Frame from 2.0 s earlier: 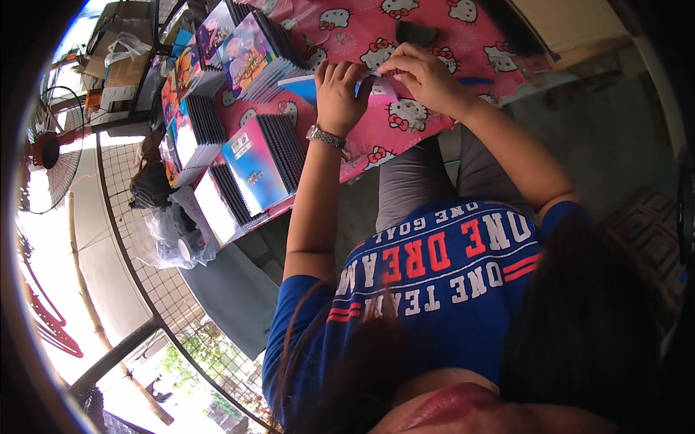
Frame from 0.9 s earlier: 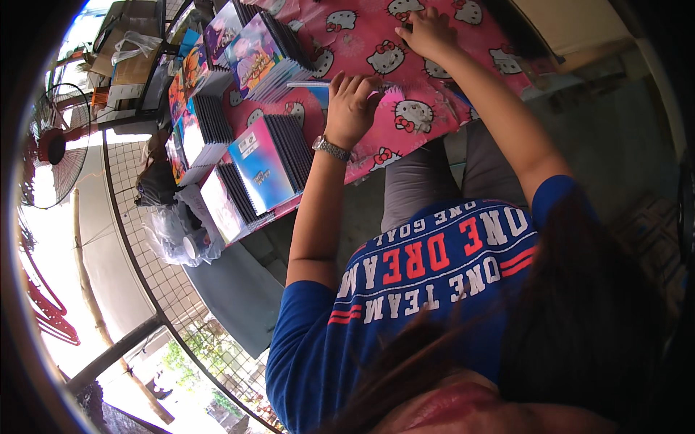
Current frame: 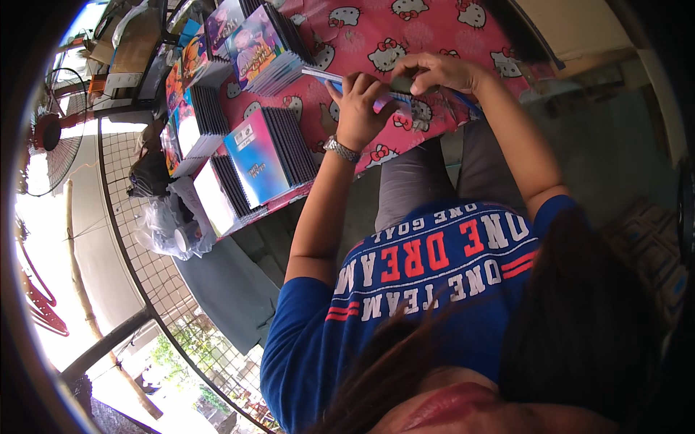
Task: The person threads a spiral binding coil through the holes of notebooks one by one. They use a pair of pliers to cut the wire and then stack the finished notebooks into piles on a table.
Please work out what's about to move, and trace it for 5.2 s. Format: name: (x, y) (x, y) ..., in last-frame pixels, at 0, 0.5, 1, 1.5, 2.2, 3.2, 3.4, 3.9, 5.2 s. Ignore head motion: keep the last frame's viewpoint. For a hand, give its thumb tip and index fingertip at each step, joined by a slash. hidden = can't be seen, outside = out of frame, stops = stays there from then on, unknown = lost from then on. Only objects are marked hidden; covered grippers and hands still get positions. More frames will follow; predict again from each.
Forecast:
blue and pink spiral notebook: (356, 89) (355, 92) (357, 91) (352, 99) (351, 97) (372, 88) (372, 89) (377, 88) (378, 106)
dark gray-green stone: (406, 80) (409, 75) (418, 65) (411, 73) (411, 85) (425, 95) (419, 95) (426, 78) (394, 94)
left hand: (392, 106)/(384, 89) (392, 104)/(383, 91) (395, 104)/(388, 86) (390, 109)/(390, 96) (394, 124)/(372, 101) (399, 118)/(396, 97) (402, 113)/(392, 95) (405, 112)/(392, 84) (369, 112)/(365, 95)
right hand: (424, 84)/(392, 80) (425, 76)/(391, 77) (417, 65)/(402, 61) (411, 78)/(396, 68) (416, 82)/(386, 80) (445, 95)/(408, 89) (429, 99)/(406, 90) (423, 91)/(403, 85) (401, 106)/(380, 95)

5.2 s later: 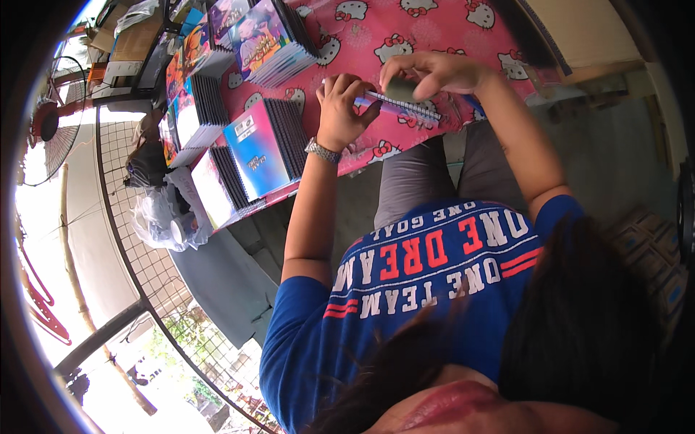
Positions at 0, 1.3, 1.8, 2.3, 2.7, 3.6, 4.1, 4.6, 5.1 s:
blue and pink spiral notebook: (383, 102) (396, 113) (366, 83) (370, 82) (373, 83) (367, 76) (365, 76) (328, 105) (261, 146)
dark gray-green stone: (403, 90) (367, 93) (441, 40) stops
blue-handled pliers: (474, 103) (474, 103) (474, 103) (452, 104) (372, 129) (358, 129) (352, 127) (361, 144) (360, 99)
left hand: (374, 107)/(371, 89) (363, 106)/(354, 91) (327, 102)/(329, 101) (337, 102)/(331, 100) (343, 109)/(329, 101) (337, 106)/(334, 112) (338, 110)/(333, 110) (293, 124)/(284, 115) (257, 135)/(242, 120)
right hand: (408, 103)/(387, 91) (378, 94)/(363, 90) (457, 64)/(470, 36) (449, 111)/(451, 82) (390, 147)/(381, 112) (376, 145)/(363, 109) (367, 138)/(353, 108) (377, 153)/(357, 130) (365, 110)/(359, 95)

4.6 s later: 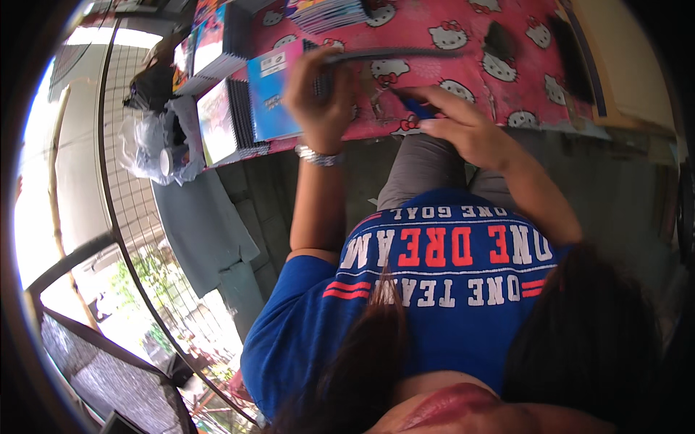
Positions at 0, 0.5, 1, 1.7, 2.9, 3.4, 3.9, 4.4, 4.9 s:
blue and pink spiral notebook: (386, 56) (284, 86) (277, 90) stops
blue-handled pliers: (416, 104) (417, 66) (329, 113) (325, 119) (335, 119) (338, 118) (341, 117) stops
left hand: (339, 65)/(334, 53) (283, 74)/(271, 55) (273, 95)/(253, 84) (315, 138)/(315, 137) (320, 136)/(317, 136) (323, 138)/(320, 137) stops
right hand: (422, 120)/(404, 93) (412, 78)/(409, 62) (345, 112)/(328, 96) (337, 105)/(336, 102) (342, 103)/(344, 102) (349, 103)/(348, 101) stops

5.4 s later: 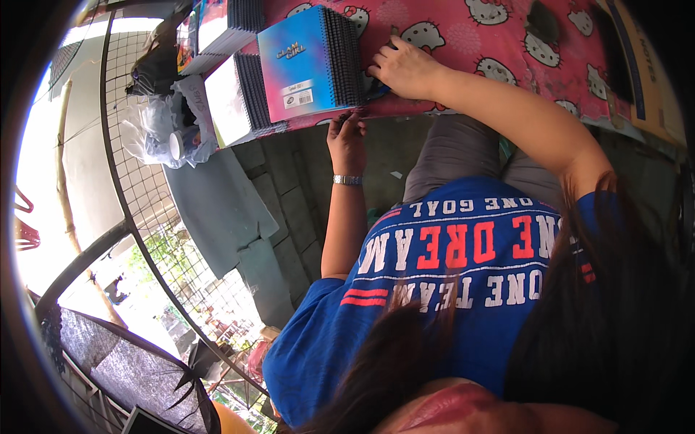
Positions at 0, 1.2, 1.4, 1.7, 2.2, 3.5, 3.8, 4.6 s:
blue-handled pliers: (376, 90) (373, 96) (404, 87) (414, 89) (405, 79) (368, 96) (378, 105) (376, 93)
black wire clippings: (347, 116) (357, 115) (357, 127) (194, 135) hidden hidden hidden hidden
left hand: (356, 114)/(349, 112) (367, 112)/(358, 108) (360, 127)/(361, 121) (176, 139)/(183, 123) (198, 94)/(196, 88) (344, 72)/(326, 58) (344, 73)/(326, 59) (349, 80)/(321, 50)
right hand: (382, 76)/(379, 71) (388, 86)/(387, 83) (412, 87)/(403, 74) (425, 90)/(412, 74) (407, 96)/(398, 72) (371, 109)/(362, 87) (368, 110)/(368, 100) (373, 108)/(371, 95)

